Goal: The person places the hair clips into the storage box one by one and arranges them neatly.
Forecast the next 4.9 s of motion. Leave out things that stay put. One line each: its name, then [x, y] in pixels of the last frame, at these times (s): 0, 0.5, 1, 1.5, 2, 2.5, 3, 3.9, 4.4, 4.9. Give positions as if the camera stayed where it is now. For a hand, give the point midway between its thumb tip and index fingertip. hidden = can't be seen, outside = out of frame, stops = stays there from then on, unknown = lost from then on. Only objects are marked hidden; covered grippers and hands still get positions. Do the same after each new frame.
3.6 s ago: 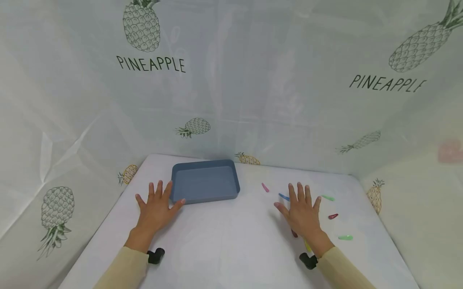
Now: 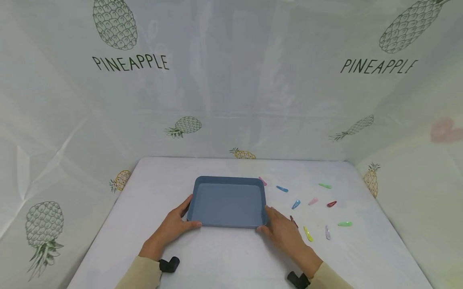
bright pink hair clip: [263, 181] [263, 181] [263, 181] [263, 181] [263, 179] [268, 177] [277, 176] [246, 182] [225, 188] [216, 193]
right hand: [264, 221] [275, 204] [272, 177] [264, 180] [264, 182] [270, 179] [280, 173] [248, 179] [225, 186] [217, 191]

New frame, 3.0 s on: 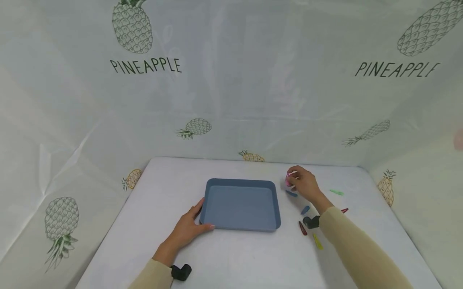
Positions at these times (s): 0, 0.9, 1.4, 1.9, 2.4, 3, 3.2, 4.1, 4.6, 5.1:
bright pink hair clip: [287, 180] [255, 184] [233, 190] [225, 195] [222, 197] stops
right hand: [290, 177] [257, 182] [234, 188] [226, 193] [224, 195] [223, 198] [223, 197] [223, 194] [248, 177] [290, 176]

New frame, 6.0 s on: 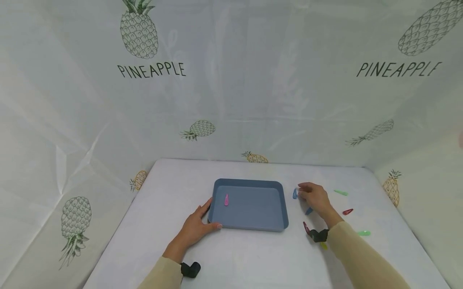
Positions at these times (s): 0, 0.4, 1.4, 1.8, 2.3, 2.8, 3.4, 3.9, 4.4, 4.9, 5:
blue hair clip: [295, 193] [296, 193] [298, 188] [292, 184] [280, 181] [263, 183] [242, 191] [234, 196] [232, 198] stops
right hand: [303, 191] [299, 193] [304, 186] [297, 182] [283, 179] [266, 182] [244, 188] [237, 193] [234, 195] stops

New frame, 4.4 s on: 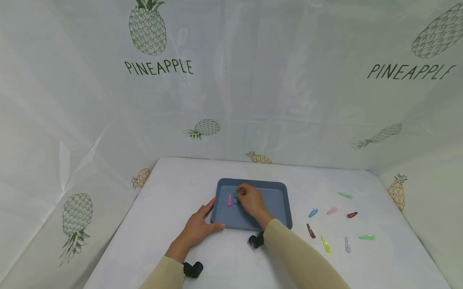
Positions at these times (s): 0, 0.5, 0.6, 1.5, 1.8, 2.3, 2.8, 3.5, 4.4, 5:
right hand: [238, 196] [236, 198] [236, 198] [235, 199] [235, 199] [235, 197] [236, 193] [264, 182] [314, 216] [312, 228]

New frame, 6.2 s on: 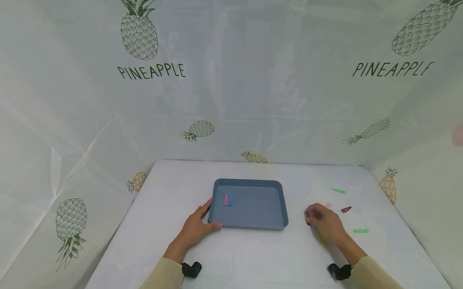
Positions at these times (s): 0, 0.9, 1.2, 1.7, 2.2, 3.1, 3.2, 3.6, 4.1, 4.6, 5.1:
dark red hair clip: [307, 219] [298, 202] [291, 196] [277, 191] [260, 191] [239, 194] [238, 194] [236, 197] stops
right hand: [310, 219] [302, 200] [295, 195] [279, 189] [262, 188] [241, 192] [240, 193] [237, 195] [235, 197] stops

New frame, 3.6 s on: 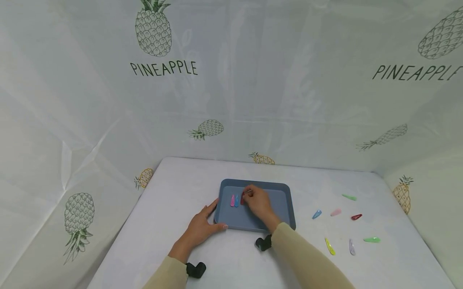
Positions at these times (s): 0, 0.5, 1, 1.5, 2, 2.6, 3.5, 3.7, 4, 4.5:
right hand: [245, 197] [243, 199] [243, 201] [242, 200] [244, 197] [246, 193] [281, 186] [303, 185] [318, 193] [321, 204]

